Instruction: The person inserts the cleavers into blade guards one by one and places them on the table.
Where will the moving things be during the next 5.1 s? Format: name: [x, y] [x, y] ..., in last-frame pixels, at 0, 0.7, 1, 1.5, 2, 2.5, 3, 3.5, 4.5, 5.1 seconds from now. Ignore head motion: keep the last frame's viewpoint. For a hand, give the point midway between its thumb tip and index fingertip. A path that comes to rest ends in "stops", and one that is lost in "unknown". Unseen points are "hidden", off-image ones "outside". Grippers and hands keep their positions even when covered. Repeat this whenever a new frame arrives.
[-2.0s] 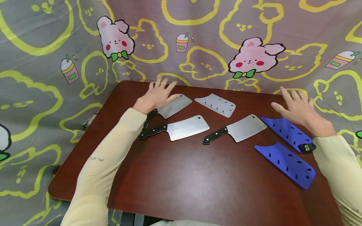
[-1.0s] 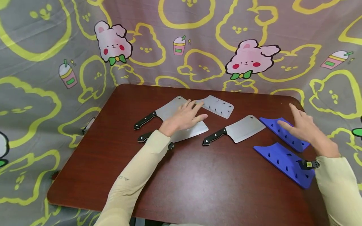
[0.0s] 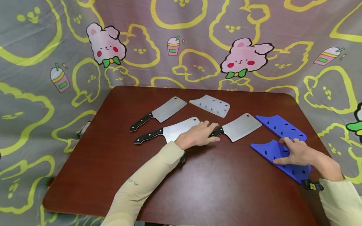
steel cleaver with black handle: [233, 129] [233, 129] [233, 130] [229, 128] [223, 119] [217, 109] [211, 103] [208, 102] [208, 102] [207, 117]
blue plastic blade guard: [281, 158] [279, 154] [280, 154] [278, 140] [282, 126] [282, 115] [278, 110] [273, 108] [276, 108] [276, 113]
left hand: [219, 133] [214, 137] [212, 137] [208, 129] [200, 123] [193, 115] [189, 109] [181, 110] [182, 110] [178, 121]
right hand: [279, 152] [285, 154] [286, 151] [287, 134] [294, 112] [303, 97] [302, 92] stops

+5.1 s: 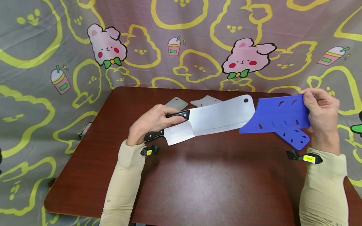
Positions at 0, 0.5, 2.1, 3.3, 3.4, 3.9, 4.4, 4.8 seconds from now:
steel cleaver with black handle: [208, 119] [206, 128] [214, 131] [212, 149] [211, 151] [211, 157] stops
blue plastic blade guard: [278, 115] [267, 123] [234, 132] [230, 151] [229, 155] [229, 162] stops
left hand: [179, 123] [183, 127] [190, 133] [193, 152] [193, 153] [188, 146] [176, 133] [167, 129]
right hand: [303, 93] [289, 97] [251, 114] [239, 139] [239, 144] [243, 144] [252, 136] [260, 129]

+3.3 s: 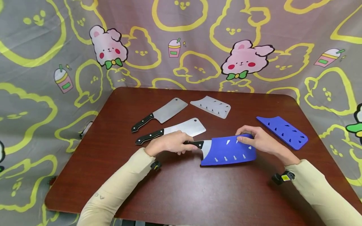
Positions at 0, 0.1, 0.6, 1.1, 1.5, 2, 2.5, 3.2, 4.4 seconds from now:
steel cleaver with black handle: [211, 149] [210, 150] [210, 157] stops
steel cleaver with black handle: [175, 130] [175, 130] [175, 130] [175, 130] [175, 130] [175, 130] [175, 132] [174, 131] [184, 117]
blue plastic blade guard: [229, 151] [228, 154] [228, 161] stops
blue plastic blade guard: [283, 132] [283, 132] [283, 132] [283, 132] [283, 132] [283, 132] [278, 130] [280, 128] [270, 108]
left hand: [192, 150] [192, 152] [188, 145] [176, 132] [167, 129] [159, 131] [159, 132] [155, 132] [174, 120]
right hand: [238, 139] [237, 143] [242, 143] [251, 135] [259, 129] [274, 127] [280, 127] [283, 128] [281, 105]

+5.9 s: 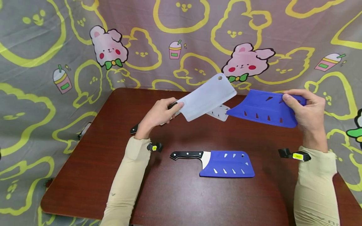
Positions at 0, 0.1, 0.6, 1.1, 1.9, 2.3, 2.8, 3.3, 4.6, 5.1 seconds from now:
steel cleaver with black handle: [196, 104] [196, 104] [199, 106] [198, 109] [195, 133] [196, 133] [201, 133] [204, 133] stops
blue plastic blade guard: [265, 109] [264, 109] [261, 111] [259, 113] [257, 126] [250, 126] [234, 129] [224, 133] [223, 132] [221, 134]
left hand: [179, 109] [179, 109] [182, 111] [180, 113] [179, 134] [180, 133] [190, 134] [196, 135] [191, 129] [188, 129]
right hand: [287, 95] [286, 95] [284, 97] [279, 99] [273, 107] [264, 107] [246, 111] [235, 115] [232, 120] [229, 121]

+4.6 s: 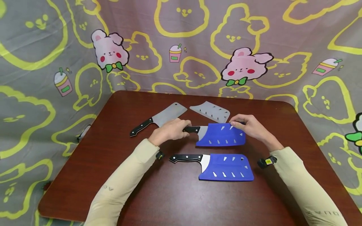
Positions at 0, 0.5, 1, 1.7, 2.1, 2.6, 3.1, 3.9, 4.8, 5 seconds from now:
steel cleaver with black handle: [161, 118] [161, 118] [161, 118] [161, 118] [161, 118] [163, 118] [163, 119] [170, 114] [184, 112] [188, 112]
translucent white blade guard: [212, 112] [212, 112] [212, 112] [212, 112] [212, 112] [212, 112] [213, 112] [217, 111] [238, 106] [240, 106]
left hand: [190, 132] [187, 132] [175, 124] [155, 122] [150, 124] [146, 125] [143, 126] [152, 124] [169, 116] [172, 117]
right hand: [231, 123] [228, 124] [226, 120] [223, 116] [224, 115] [223, 116] [222, 116] [227, 112] [251, 104] [254, 103]

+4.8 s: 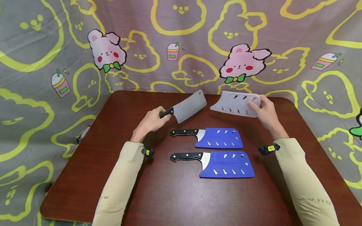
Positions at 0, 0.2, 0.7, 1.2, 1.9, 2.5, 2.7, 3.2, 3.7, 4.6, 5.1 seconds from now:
steel cleaver with black handle: [182, 110] [186, 111] [190, 108] [194, 105] [192, 105] [196, 112] [196, 115] [199, 128] [202, 125] [204, 120] [200, 113]
translucent white blade guard: [236, 104] [239, 103] [248, 106] [251, 105] [250, 104] [257, 107] [257, 109] [259, 110] [248, 111] [223, 116] [219, 112]
left hand: [167, 115] [171, 116] [168, 115] [170, 113] [170, 113] [173, 121] [172, 124] [171, 132] [177, 129] [187, 125] [183, 116]
right hand: [249, 101] [253, 100] [267, 93] [273, 90] [272, 89] [279, 87] [280, 88] [279, 88] [268, 91] [242, 95] [236, 98]

